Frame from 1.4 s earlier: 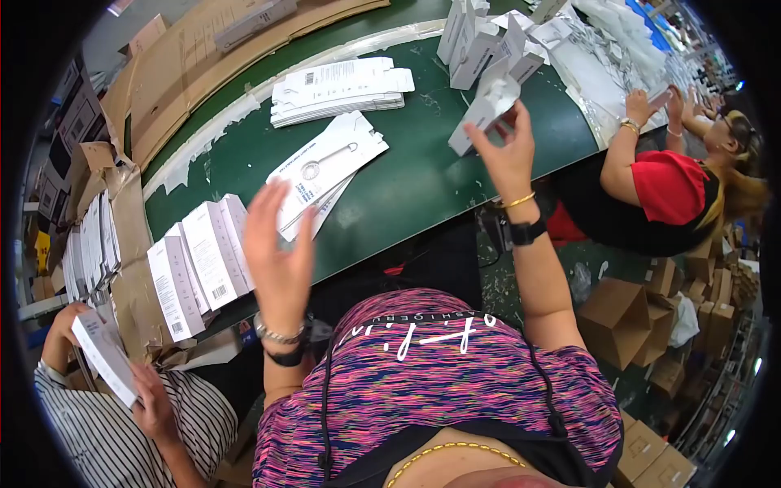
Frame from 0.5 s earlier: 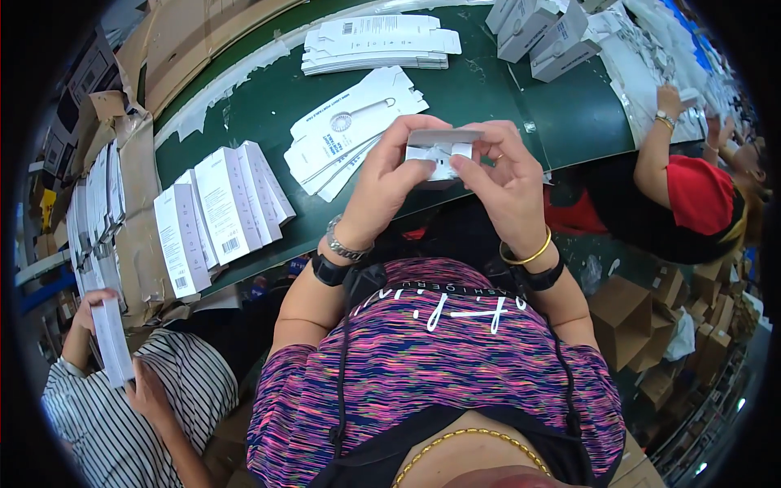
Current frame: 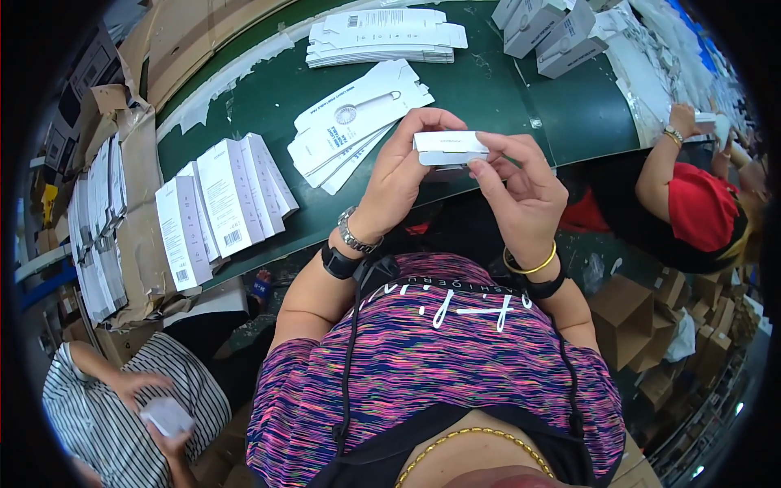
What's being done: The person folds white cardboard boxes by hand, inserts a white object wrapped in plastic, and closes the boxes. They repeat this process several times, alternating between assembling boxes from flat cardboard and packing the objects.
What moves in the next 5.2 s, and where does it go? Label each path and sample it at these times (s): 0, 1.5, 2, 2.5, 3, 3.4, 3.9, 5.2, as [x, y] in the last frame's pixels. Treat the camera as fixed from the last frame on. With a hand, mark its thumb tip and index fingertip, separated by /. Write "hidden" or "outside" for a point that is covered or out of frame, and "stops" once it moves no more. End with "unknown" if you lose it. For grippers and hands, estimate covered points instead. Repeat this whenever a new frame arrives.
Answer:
white cardboard box: [450, 151] [433, 180] [441, 122] [447, 126] [447, 125] [446, 122] [449, 126] [524, 150]
left hand: [439, 143]/[458, 123] [451, 206]/[446, 153] [447, 155]/[435, 96] [428, 122]/[446, 98] [426, 119]/[450, 91] [418, 141]/[424, 102] [433, 152]/[436, 129] [509, 176]/[502, 111]
right hand: [477, 168]/[479, 137] [482, 146]/[471, 133] [463, 132]/[462, 97] [472, 139]/[467, 106] [472, 137]/[477, 118] [477, 142]/[476, 128] [468, 155]/[466, 141] [527, 166]/[542, 143]

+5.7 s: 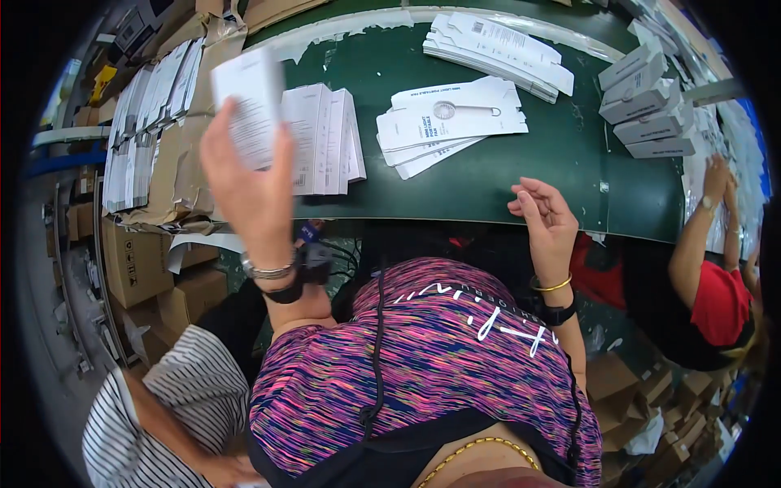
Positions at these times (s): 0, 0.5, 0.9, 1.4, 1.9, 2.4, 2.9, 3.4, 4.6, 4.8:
white cardboard box: [249, 107] [179, 335] stops
white cardboard box: [660, 148] [660, 148] [498, 89] [432, 171] [373, 225] [379, 233] stops
left hand: [285, 127]/[231, 100] [168, 284]/[152, 282] [262, 252]/[250, 235] [387, 249]/[367, 209] [358, 253]/[356, 201] [380, 241]/[393, 205] [384, 234]/[397, 212] [385, 235]/[395, 213] [374, 251]/[373, 233] [375, 250]/[376, 240]
right hand: [524, 195]/[523, 177] [477, 136]/[500, 111] [486, 92]/[502, 70] [410, 204]/[455, 167] [411, 224]/[401, 201] [406, 228]/[402, 204] [414, 249]/[415, 200] [410, 245]/[405, 198] [411, 246]/[413, 237] [413, 242]/[411, 235]

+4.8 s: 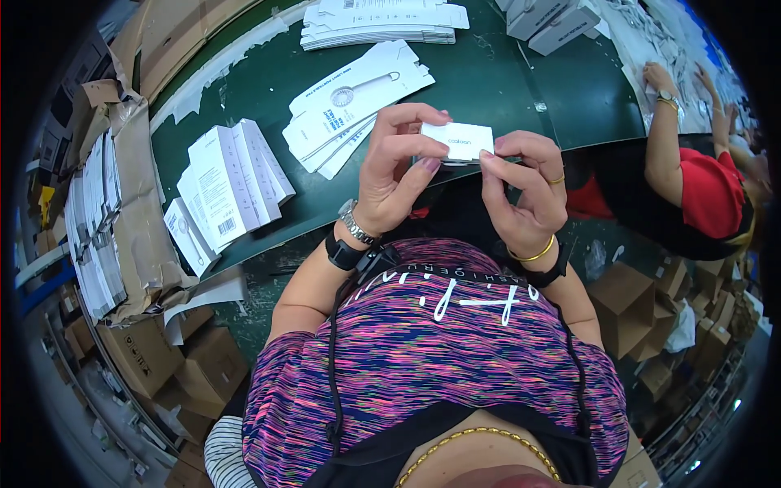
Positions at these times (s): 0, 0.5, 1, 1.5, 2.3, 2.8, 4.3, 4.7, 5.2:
white cardboard box: [455, 144] [453, 146] [455, 146] [454, 142] [289, 139] [256, 164] [249, 177] stops
white cardboard box: hidden hidden hidden hidden [560, 29] [560, 29] [413, 135] [427, 147] [424, 153]
left hand: [437, 161]/[445, 148] [438, 170]/[441, 148] [441, 173]/[442, 145] [448, 165]/[438, 138] [325, 171]/[285, 132] [287, 185]/[246, 147] [427, 166]/[408, 108] [396, 166]/[409, 104] [407, 142]/[425, 122]
right hand: [482, 162]/[487, 154] [475, 178]/[477, 165] [458, 172]/[473, 170] [464, 162]/[483, 134] [369, 126]/[348, 86] [379, 135]/[356, 100] [436, 172]/[445, 115] [463, 136]/[446, 113] [475, 153]/[457, 131]

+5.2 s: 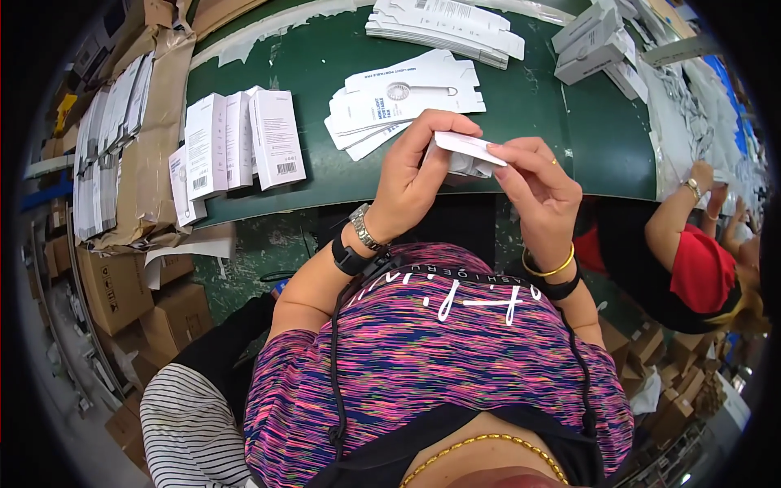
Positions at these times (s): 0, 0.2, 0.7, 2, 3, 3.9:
left hand: [447, 144]/[468, 131] [448, 146]/[471, 132] [437, 149]/[472, 135] [434, 176]/[449, 164] [451, 187]/[451, 157] [457, 174]/[458, 152]
right hand: [506, 171]/[496, 147] [499, 181]/[494, 155] [489, 178]/[495, 162] [481, 188]/[484, 180] [463, 180]/[480, 169] [468, 171]/[491, 144]

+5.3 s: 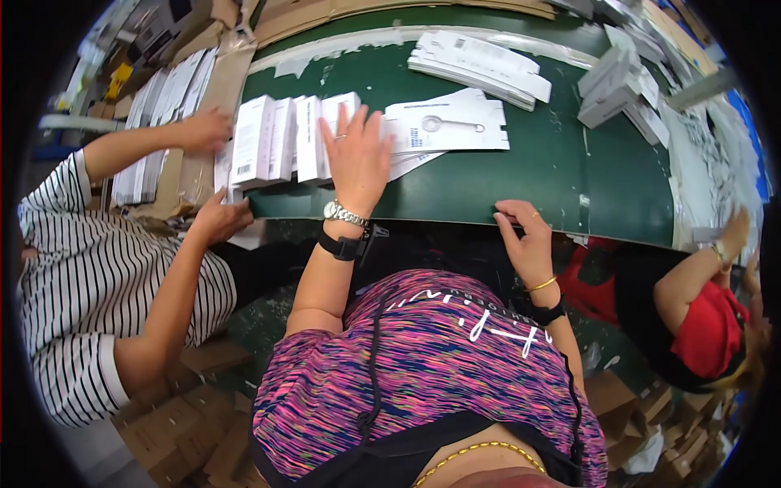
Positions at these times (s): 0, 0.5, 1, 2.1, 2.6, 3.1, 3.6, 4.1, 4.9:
stack of flat white box blanks: [442, 129] [474, 163] [475, 169] [469, 172] [474, 172] [469, 165] [471, 174] [483, 128] [473, 67]
left hand: [392, 141]/[374, 112] [470, 194]/[470, 128] [480, 203]/[482, 137] [466, 195]/[490, 139] [477, 207]/[499, 139] [481, 208]/[493, 132] [462, 207]/[493, 143] [474, 162]/[511, 90] [500, 201]/[512, 162]
right hand: [502, 215]/[503, 205] [500, 216]/[501, 206] [514, 212]/[516, 201] [532, 189]/[545, 173] [540, 183]/[543, 173] [532, 180]/[543, 157] [512, 209]/[536, 172] [536, 209]/[552, 190] [599, 156]/[613, 141]

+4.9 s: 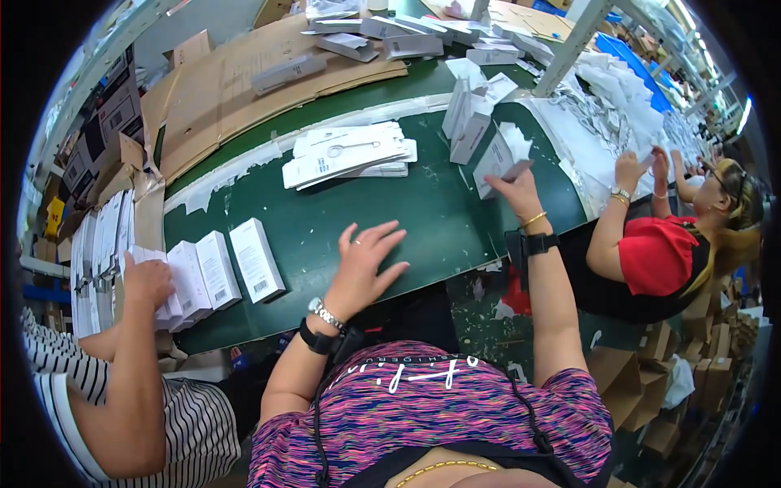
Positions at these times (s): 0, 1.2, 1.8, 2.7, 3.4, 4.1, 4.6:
white cardboard box: [502, 161] [366, 251] [365, 243] [365, 244] [368, 257] stops
left hand: [405, 267]/[402, 230] [368, 253]/[368, 233] [359, 259]/[352, 227] [346, 263]/[355, 225] [363, 250]/[378, 233] [346, 261]/[370, 228] [354, 269]/[365, 227]
right hand: [482, 183]/[491, 161] [405, 250]/[396, 237] [387, 252]/[387, 232] [382, 259]/[385, 231] [390, 264]/[388, 240] [399, 261]/[397, 248] [399, 261]/[396, 253]

